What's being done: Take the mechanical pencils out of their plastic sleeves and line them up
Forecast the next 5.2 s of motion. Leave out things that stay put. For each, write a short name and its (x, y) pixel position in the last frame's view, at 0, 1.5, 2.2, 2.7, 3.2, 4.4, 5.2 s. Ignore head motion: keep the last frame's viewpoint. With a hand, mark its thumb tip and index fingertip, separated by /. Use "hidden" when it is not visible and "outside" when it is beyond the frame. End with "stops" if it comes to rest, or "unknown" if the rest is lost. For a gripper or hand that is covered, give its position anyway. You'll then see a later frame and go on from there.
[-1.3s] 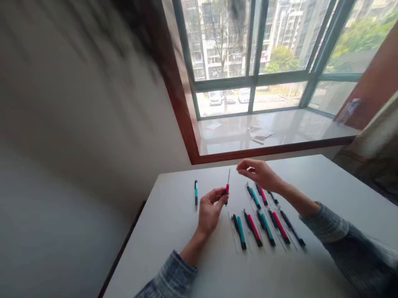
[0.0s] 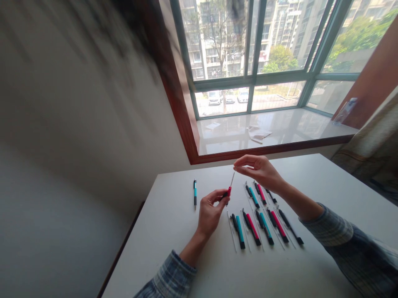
pink pencil barrel: (229, 192) hidden (219, 189) (223, 190) (222, 189) (226, 190) (226, 189)
black grip section of pink pencil: (225, 195) (225, 190) (235, 161) (245, 165) (241, 173) (234, 166) (228, 179)
left hand: (231, 197)/(230, 191) (231, 190)/(223, 178) (223, 191)/(220, 186) (226, 194)/(225, 191) (225, 194)/(224, 190) (228, 194)/(227, 192) (229, 192)/(228, 190)
right hand: (237, 171)/(234, 167) (228, 190)/(226, 193) (242, 163)/(237, 161) (245, 157)/(241, 156) (239, 167)/(235, 169) (235, 172)/(231, 168) (228, 182)/(225, 181)

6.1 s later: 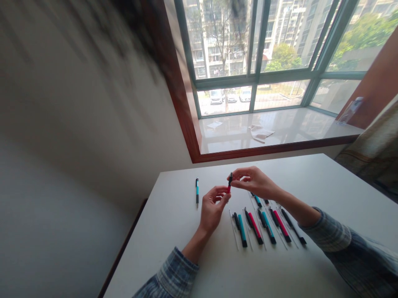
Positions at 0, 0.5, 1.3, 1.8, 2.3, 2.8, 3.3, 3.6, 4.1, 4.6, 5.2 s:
black grip section of pink pencil: (230, 180) (239, 180) (233, 182) (235, 184) (238, 188) (239, 185) (237, 183) (238, 184) (239, 188) (241, 181) (234, 188)
left hand: (232, 193)/(231, 190) (234, 196)/(234, 192) (229, 195)/(230, 193) (229, 196)/(230, 192) (230, 197)/(233, 193) (230, 196)/(233, 193) (228, 194)/(232, 192) (229, 194)/(232, 193) (232, 199)/(233, 195) (215, 188)/(227, 187) (203, 182)/(212, 184)
right hand: (231, 184)/(228, 183) (230, 185)/(240, 189) (237, 180)/(233, 177) (238, 183)/(237, 178) (238, 183)/(253, 189) (240, 185)/(240, 185) (239, 189)/(234, 176) (240, 185)/(239, 185) (240, 184)/(246, 188) (241, 177)/(247, 185) (238, 189)/(238, 192)

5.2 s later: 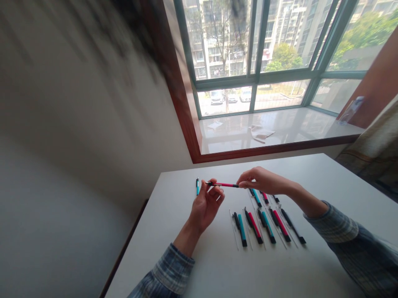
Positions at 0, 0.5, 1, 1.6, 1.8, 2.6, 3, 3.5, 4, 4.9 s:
pink pencil barrel: (225, 185) (217, 185) (199, 187) (198, 187) (199, 187) (201, 184) stops
black grip section of pink pencil: (236, 185) (224, 191) (201, 193) stops
teal pencil barrel: (256, 197) (256, 197) (256, 197) (256, 197) (256, 197) (256, 197) (256, 197) (256, 197) (256, 191) (232, 193)
left hand: (204, 180)/(214, 182) (188, 175)/(189, 170) (189, 186)/(192, 186) (190, 185)/(193, 185) (191, 185)/(193, 185) (195, 182)/(199, 182) (228, 196)/(227, 200) (228, 195)/(224, 206) (228, 196)/(224, 206) (235, 195)/(236, 193)
right hand: (240, 186)/(239, 190) (227, 194)/(226, 194) (204, 198)/(202, 193) (199, 199)/(197, 188) (199, 200)/(198, 189) (253, 173)/(253, 175) (257, 177)/(254, 178) (264, 200)/(252, 175) (263, 204)/(249, 177) (239, 208)/(230, 181)

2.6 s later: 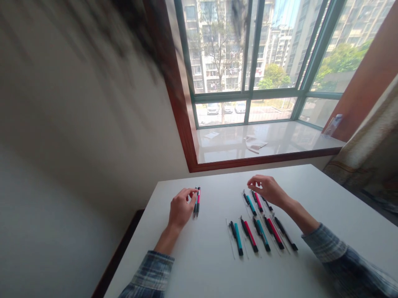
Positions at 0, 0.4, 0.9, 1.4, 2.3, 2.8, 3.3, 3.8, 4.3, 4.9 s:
teal pencil barrel: (251, 205) (251, 205) (251, 205) (252, 204) (230, 206) (218, 198) (219, 198) (221, 198) (233, 205) (235, 207)
left hand: (196, 194)/(199, 194) (228, 208)/(226, 212) (227, 207)/(223, 218) (227, 208)/(223, 218) (234, 208)/(234, 205) (222, 202)/(222, 200) (222, 202)/(222, 201) (224, 203)/(224, 201) (232, 211)/(232, 208) (235, 213)/(237, 210)
right hand: (250, 186)/(250, 188) (253, 189)/(251, 190) (260, 211)/(249, 188) (259, 216)/(246, 189) (238, 220)/(230, 194) (253, 195)/(249, 191) (250, 204)/(247, 201) (250, 203)/(249, 205) (251, 190)/(248, 193) (245, 201)/(241, 203)

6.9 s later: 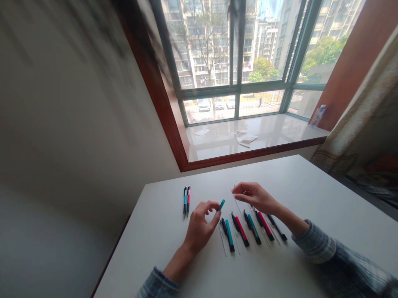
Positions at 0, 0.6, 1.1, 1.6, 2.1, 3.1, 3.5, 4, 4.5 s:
teal pencil barrel: (221, 204) (224, 208) (209, 200) (204, 202) (202, 208) (202, 204) (205, 207) (210, 209) (211, 210)
black grip section of teal pencil: (237, 194) (237, 194) (237, 194) (238, 191) (214, 206) (205, 202) (213, 205) (216, 206) (217, 208)
small silver pencil tip: (235, 186) (235, 186) (235, 186) (235, 186) (235, 186) (235, 186) (233, 186) (222, 202) (223, 204)
left hand: (220, 211)/(221, 210) (223, 215)/(225, 214) (211, 204)/(213, 209) (212, 205)/(210, 211) (214, 206)/(216, 208) (208, 203)/(206, 212) (214, 208)/(213, 212) (217, 209)/(217, 213) (219, 212)/(218, 215)
right hand: (235, 196)/(233, 195) (229, 205)/(227, 204) (241, 188)/(239, 185) (240, 192)/(235, 186) (219, 209)/(220, 210) (234, 185)/(233, 184) (233, 188)/(232, 189) (221, 204)/(219, 203) (222, 205)/(221, 205)

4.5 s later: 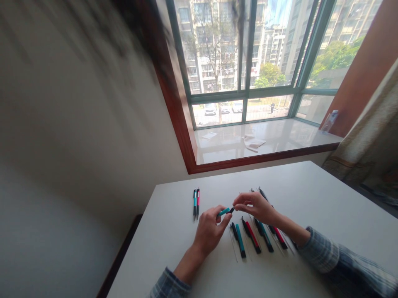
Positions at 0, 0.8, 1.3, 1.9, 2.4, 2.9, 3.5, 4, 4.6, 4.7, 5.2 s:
teal pencil barrel: (224, 212) (224, 211) (225, 212) (223, 210) (216, 207) (216, 205) (208, 203) (211, 204) (223, 203) (223, 203) (219, 202)
black grip section of teal pencil: (231, 210) (233, 211) (233, 212) (231, 210) (227, 205) (227, 204) (218, 200) (221, 202) (234, 199) (234, 199) (230, 198)
small silver pencil tip: (234, 207) (236, 210) (236, 210) (235, 206) (229, 201) (229, 199) (220, 195) (223, 197) (235, 195) (235, 194) (230, 193)
thin white refill: (247, 208) (247, 208) (247, 208) (247, 208) (247, 208) (245, 206) (236, 200) (230, 167) (224, 181) (223, 181) (217, 190)
left hand: (232, 214)/(230, 217) (233, 215)/(231, 216) (234, 215)/(231, 216) (232, 213)/(230, 215) (228, 209)/(225, 211) (228, 207)/(225, 210) (219, 203)/(217, 206) (222, 204)/(222, 206) (235, 202)/(233, 202) (235, 202)/(233, 202) (231, 201)/(229, 202)
right hand: (235, 208)/(233, 208) (237, 209)/(240, 213) (237, 212)/(237, 210) (239, 204)/(241, 207) (246, 202)/(244, 207) (240, 200)/(238, 202) (234, 198)/(236, 201) (230, 168)/(226, 162) (223, 187)/(220, 188) (222, 187)/(220, 188) (230, 184)/(227, 180)

